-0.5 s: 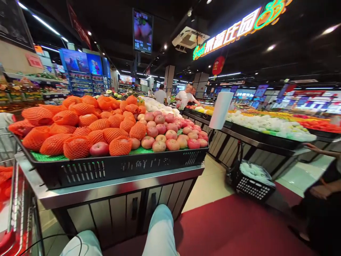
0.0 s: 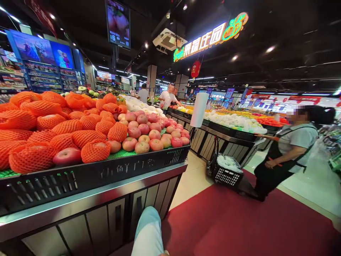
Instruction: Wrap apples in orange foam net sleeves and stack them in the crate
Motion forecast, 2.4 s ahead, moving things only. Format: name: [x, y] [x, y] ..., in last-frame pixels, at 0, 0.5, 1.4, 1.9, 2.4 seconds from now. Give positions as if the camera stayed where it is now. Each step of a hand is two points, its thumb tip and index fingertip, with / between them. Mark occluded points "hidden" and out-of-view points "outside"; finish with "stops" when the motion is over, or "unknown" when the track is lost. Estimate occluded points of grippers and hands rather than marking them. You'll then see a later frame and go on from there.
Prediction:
orange foam net sleeve: hidden outside [99, 191] [99, 194] [93, 201]

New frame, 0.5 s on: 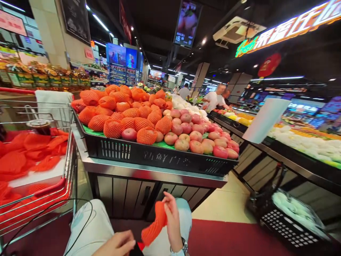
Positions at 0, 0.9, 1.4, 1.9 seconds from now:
orange foam net sleeve: [155, 225] [145, 164] [143, 166] [141, 169]
right hand: [165, 204]/[164, 196] [155, 167]/[160, 164] [152, 166]/[153, 168] [142, 178]/[144, 169]

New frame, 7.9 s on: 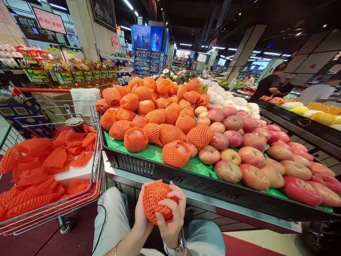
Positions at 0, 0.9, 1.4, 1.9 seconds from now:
orange foam net sleeve: [159, 202] [150, 142] [154, 147] [154, 147]
right hand: [160, 210]/[159, 203] [176, 193]/[174, 185] outside outside

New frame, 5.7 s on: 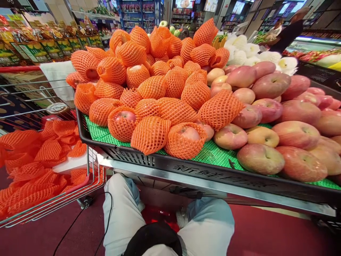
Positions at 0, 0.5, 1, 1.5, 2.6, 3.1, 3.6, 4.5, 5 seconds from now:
black waist bag with strap: [155, 238] [155, 238] [154, 234] outside [56, 186] [56, 186] hidden hidden hidden
orange foam net sleeve: hidden hidden hidden hidden hidden hidden hidden [205, 220] [198, 221]

